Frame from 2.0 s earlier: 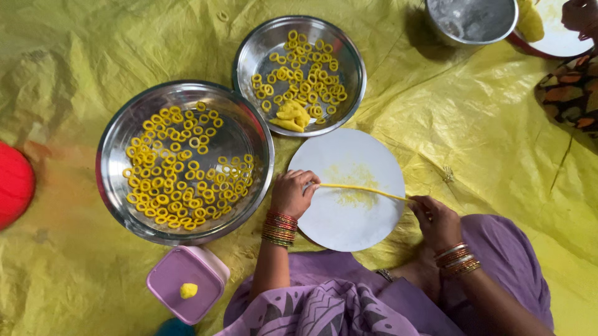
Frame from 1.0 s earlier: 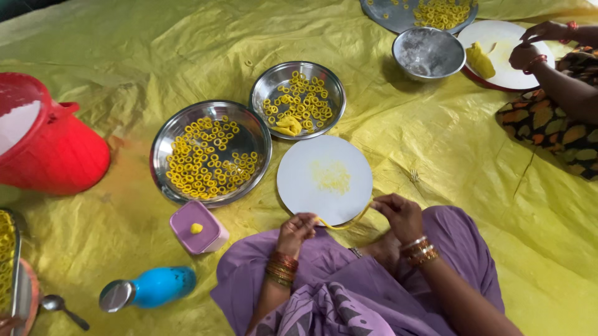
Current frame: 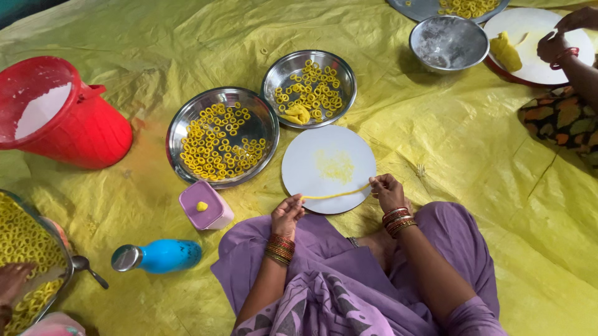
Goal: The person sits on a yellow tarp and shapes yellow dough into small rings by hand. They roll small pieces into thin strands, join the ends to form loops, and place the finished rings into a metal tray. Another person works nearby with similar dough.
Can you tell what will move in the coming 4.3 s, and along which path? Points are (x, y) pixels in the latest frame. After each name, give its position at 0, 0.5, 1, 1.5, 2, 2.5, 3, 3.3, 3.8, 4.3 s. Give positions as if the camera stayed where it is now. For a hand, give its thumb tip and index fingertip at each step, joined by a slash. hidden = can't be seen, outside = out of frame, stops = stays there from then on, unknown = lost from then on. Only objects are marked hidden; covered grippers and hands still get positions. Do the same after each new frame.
thin yellow dough strand: (338, 195) (339, 193) (340, 192) (326, 203) (324, 210) (340, 201) (343, 196) (341, 196) (330, 195) (327, 195)
left hand: (300, 203)/(300, 196) (296, 200)/(297, 194) (306, 209)/(310, 201) (303, 203)/(305, 195) (304, 201)/(304, 194) (312, 204)/(312, 197) (312, 205)/(312, 196) (316, 206)/(315, 196) (310, 204)/(309, 192) (313, 204)/(309, 195)
right hand: (372, 178)/(373, 184) (379, 179)/(375, 175) (320, 219)/(316, 198) (325, 206)/(320, 200) (322, 212)/(321, 204) (321, 207)/(322, 204) (321, 205)/(321, 203) (321, 204)/(320, 205) (333, 191)/(330, 180) (332, 197)/(329, 184)

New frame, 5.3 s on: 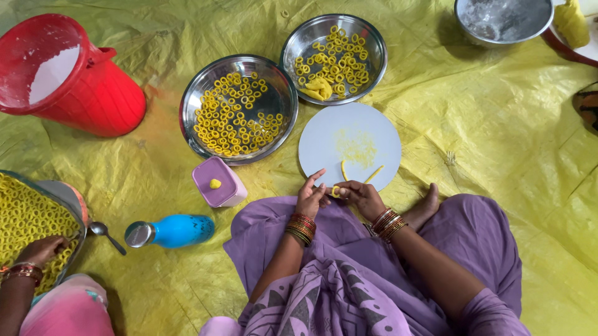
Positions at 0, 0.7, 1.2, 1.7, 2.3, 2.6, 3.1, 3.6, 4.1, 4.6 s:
thin yellow dough strand: (360, 182) (360, 182) (342, 179) (343, 184) (338, 186) (335, 183) (336, 189) (338, 187) (336, 189) (354, 169)
left hand: (326, 185)/(324, 171) (328, 190)/(325, 178) (328, 189)/(326, 178) (337, 193)/(340, 186) (322, 183)/(324, 177) (327, 188)/(323, 175) (328, 187)/(326, 179) (336, 191)/(333, 180) (337, 194)/(334, 180) (327, 183)/(328, 175)
right hand: (342, 190)/(335, 188) (359, 123)/(354, 115) (344, 183)/(346, 179) (348, 181)/(346, 180) (344, 193)/(340, 186) (343, 192)/(339, 185) (343, 188)/(338, 188) (347, 185)/(340, 187) (343, 188)/(340, 190) (356, 169)/(354, 168)

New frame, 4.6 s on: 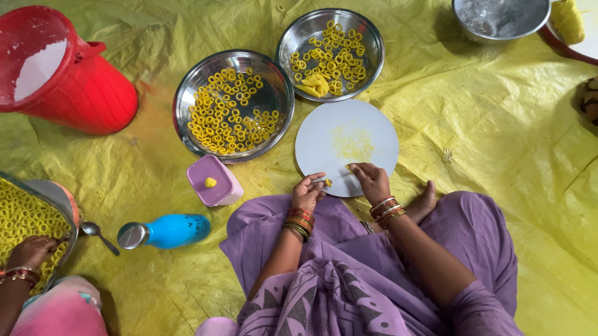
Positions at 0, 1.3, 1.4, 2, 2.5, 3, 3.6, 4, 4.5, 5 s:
thin yellow dough strand: (350, 168) (349, 175) (349, 175) (349, 175) (349, 175) (349, 175) (334, 183) (341, 181) (333, 182) (333, 175)
small yellow dough ring: (328, 183) (328, 183) (328, 183) (330, 181) (331, 180) (336, 116) hidden hidden hidden hidden
left hand: (323, 182)/(324, 173) (321, 182)/(321, 171) (320, 181)/(321, 172) (325, 185)/(319, 172) (326, 185)/(319, 171) (324, 186)/(317, 169) (326, 186)/(325, 173) (336, 191)/(338, 185) (327, 185)/(329, 180) (318, 180)/(320, 175)
right hand: (353, 168)/(350, 166) (336, 183)/(331, 183) (336, 183)/(331, 183) (338, 184)/(333, 181) (340, 181)/(335, 181) (350, 117)/(342, 114) (346, 187)/(343, 181) (350, 181)/(347, 182) (337, 189)/(333, 184) (344, 184)/(338, 184)

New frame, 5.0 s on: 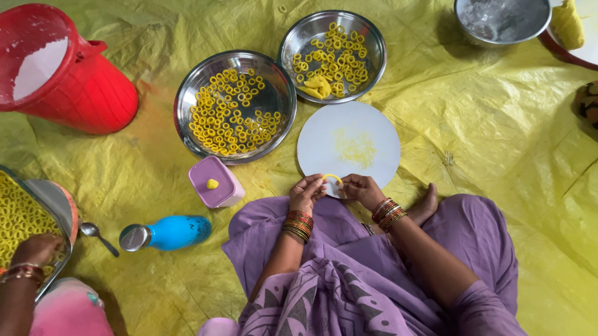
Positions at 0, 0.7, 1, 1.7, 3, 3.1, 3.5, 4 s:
thin yellow dough strand: (335, 176) (332, 188) (335, 184) (337, 185) (349, 175) stops
left hand: (319, 181)/(321, 176) (324, 181)/(324, 172) (330, 183)/(328, 175) (334, 189)/(334, 180) (323, 182)/(327, 175) stops
right hand: (345, 185)/(339, 185) (341, 193)/(337, 187) (338, 189)/(338, 185) (346, 183)/(341, 187) (340, 187)/(338, 173) stops

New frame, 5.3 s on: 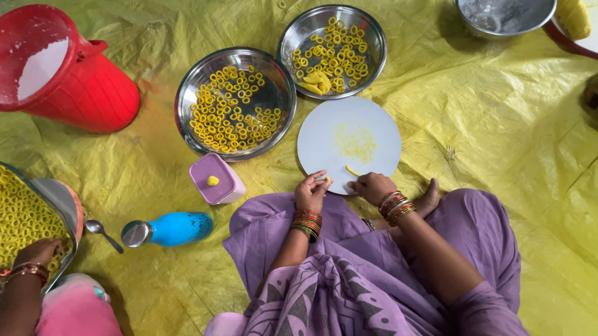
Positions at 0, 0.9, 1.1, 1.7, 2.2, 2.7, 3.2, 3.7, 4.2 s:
small yellow dough ring: (329, 180) (333, 181) (337, 184) (335, 187) (342, 130) hidden hidden hidden hidden
left hand: (330, 181)/(327, 171) (333, 182)/(326, 168) (334, 185)/(331, 171) (334, 185)/(335, 174) (325, 178)/(323, 171) (180, 201)/(171, 193) (71, 245)/(61, 257) (69, 249)/(60, 262) (75, 251)/(67, 262)
right hand: (349, 183)/(359, 191) (358, 181)/(366, 186) (353, 176)/(351, 170) (341, 187)/(336, 185) (348, 126)/(343, 115) (379, 168)/(375, 161) outside outside outside

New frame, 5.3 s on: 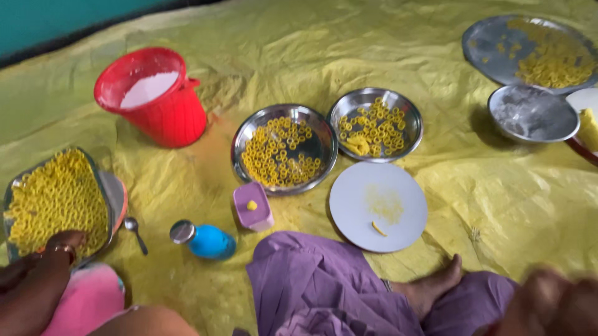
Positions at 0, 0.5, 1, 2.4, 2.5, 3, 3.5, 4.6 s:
thin yellow dough strand: (377, 229) (377, 229) (374, 200) (378, 206) (380, 207) (384, 205) (387, 207) (374, 205)
left hand: (99, 231)/(91, 241) (263, 201)/(253, 187) (348, 220)/(349, 210) (359, 228)/(361, 225) (359, 230)/(360, 226) (400, 277)/(401, 269) (417, 293)/(410, 285) (344, 173)/(339, 180)
right hand: (485, 254)/(478, 231) (393, 217)/(395, 207) (382, 217)/(382, 212) (397, 213)/(399, 208) (396, 211)/(399, 209) (391, 215)/(397, 211) (391, 216)/(397, 209) (354, 136)/(352, 123)

